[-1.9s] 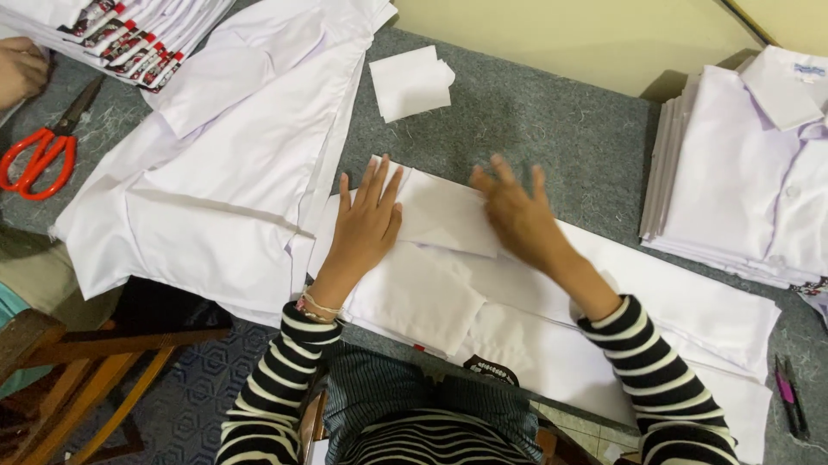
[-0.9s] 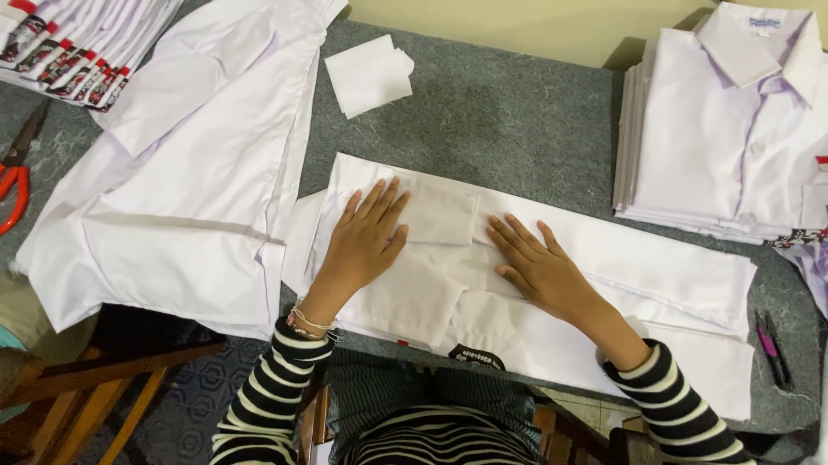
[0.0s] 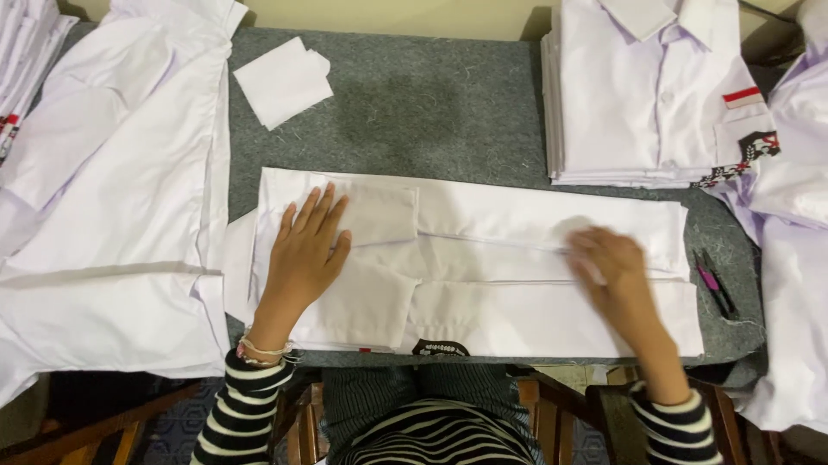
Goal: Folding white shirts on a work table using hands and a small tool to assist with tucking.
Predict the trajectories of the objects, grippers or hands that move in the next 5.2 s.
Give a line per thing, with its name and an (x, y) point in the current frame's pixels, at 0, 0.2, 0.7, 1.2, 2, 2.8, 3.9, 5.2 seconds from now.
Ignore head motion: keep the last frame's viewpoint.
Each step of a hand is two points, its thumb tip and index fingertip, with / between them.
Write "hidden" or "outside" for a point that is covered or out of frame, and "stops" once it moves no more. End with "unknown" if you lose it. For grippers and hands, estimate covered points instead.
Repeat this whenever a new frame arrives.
right hand: (568, 263)/(565, 252) (512, 275)/(509, 269) (499, 277)/(503, 268) (524, 168)/(522, 158) (519, 246)/(516, 210) (615, 260)/(638, 222) (588, 363)/(592, 323) (690, 345)/(707, 304)

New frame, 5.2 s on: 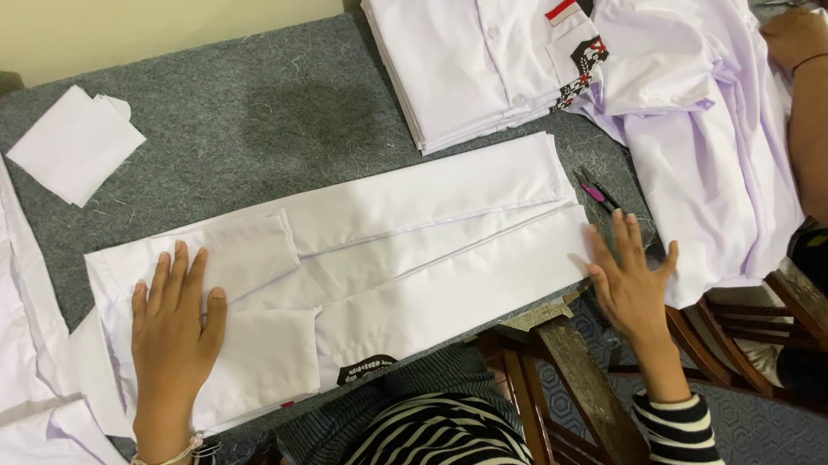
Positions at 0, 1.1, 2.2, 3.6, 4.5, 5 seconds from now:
left hand: (216, 294)/(202, 252) (214, 296)/(200, 254) (217, 294)/(201, 253) (417, 250)/(430, 221) (512, 161)/(526, 130) (515, 156)/(527, 144)
right hand: (591, 265)/(593, 222) (594, 269)/(584, 232) (421, 257)/(407, 211) (520, 257)/(520, 213) (570, 272)/(603, 256) (573, 267)/(601, 255)

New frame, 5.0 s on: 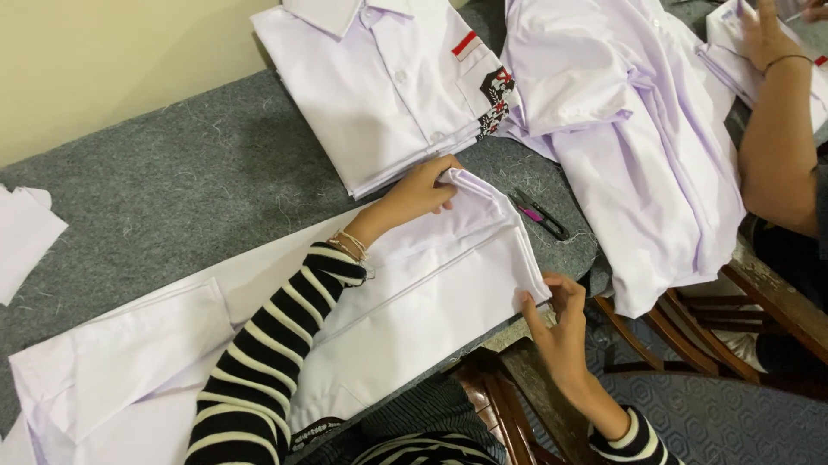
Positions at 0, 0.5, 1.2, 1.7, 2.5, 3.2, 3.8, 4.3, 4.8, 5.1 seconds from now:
white shirt with black patch: (291, 325) (270, 350) (248, 365) (245, 360) stops
left hand: (451, 190)/(462, 177) (413, 193)/(429, 190) (355, 220)/(374, 221) (341, 220)/(378, 218) (399, 268)/(424, 237) (406, 276)/(418, 239) (405, 276)/(412, 235) stops
right hand: (521, 295)/(545, 281) (466, 333)/(465, 316) (428, 350)/(412, 325) (429, 352)/(411, 328) (419, 347)/(404, 302) (416, 378)/(395, 331) (432, 389)/(444, 381) (444, 368)/(437, 362) (484, 378)/(462, 359) (461, 377)/(462, 379)

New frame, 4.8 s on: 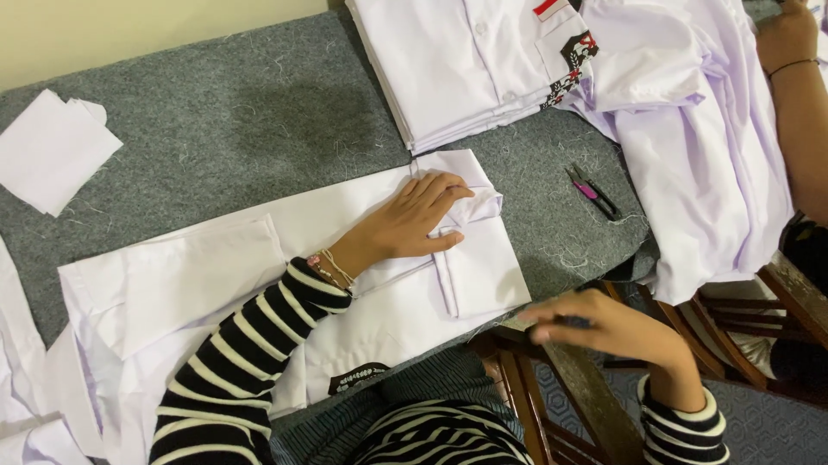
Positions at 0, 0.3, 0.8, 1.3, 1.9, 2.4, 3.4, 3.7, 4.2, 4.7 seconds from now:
right hand: (540, 343)/(514, 324) (516, 340)/(514, 343) (529, 350)/(511, 338) (467, 305)/(453, 269) (485, 301)/(495, 312) (484, 296)/(466, 287) (498, 302)/(527, 323) (464, 297)/(448, 269) (458, 323)/(445, 305) (456, 349)/(458, 327)

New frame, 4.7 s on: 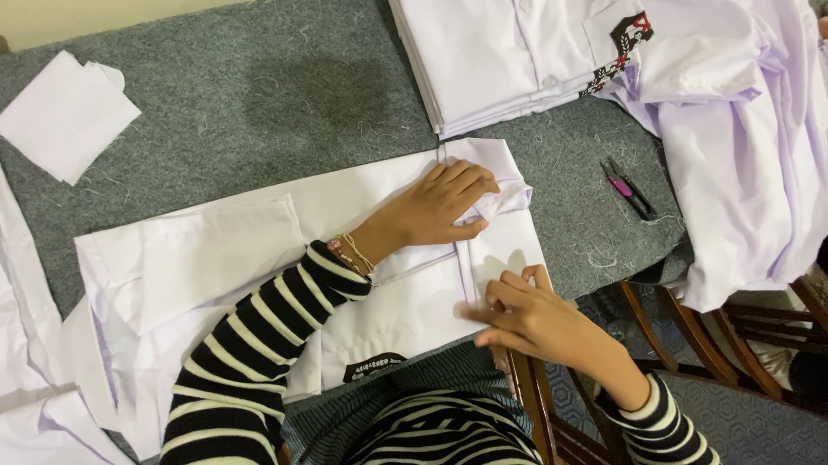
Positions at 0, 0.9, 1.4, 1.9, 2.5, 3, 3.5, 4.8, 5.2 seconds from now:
left hand: (484, 223)/(491, 193) (487, 207)/(496, 184) (513, 226)/(505, 216) (490, 198)/(475, 191) (479, 215)/(509, 194) (462, 224)/(510, 201) (460, 193)/(460, 205) (524, 185)/(521, 171) (506, 218)/(513, 201)
right hand: (475, 346)/(477, 323) (503, 336)/(511, 339) (521, 222)/(527, 195) (524, 220)/(532, 200) (520, 244)/(515, 235) (537, 222)/(525, 198) (493, 269)/(506, 233) (537, 227)/(534, 206) (532, 221)/(527, 213)

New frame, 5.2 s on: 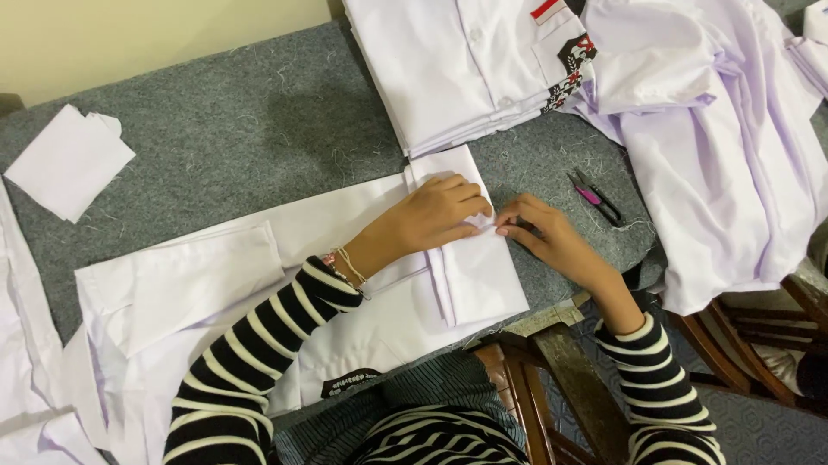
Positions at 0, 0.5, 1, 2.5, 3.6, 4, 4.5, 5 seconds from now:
left hand: (478, 230)/(482, 213) (479, 230)/(473, 215) (477, 233)/(472, 223) (493, 226)/(497, 204) (434, 193)/(429, 167) (463, 164)/(449, 152) (476, 161)/(480, 132) (489, 172)/(494, 155)
right hand: (498, 232)/(494, 224) (505, 232)/(499, 229) (485, 248)/(482, 230) (515, 222)/(515, 200) (483, 227)/(488, 213) (552, 246)/(528, 211) (526, 294)/(527, 214) (535, 276)/(533, 197)

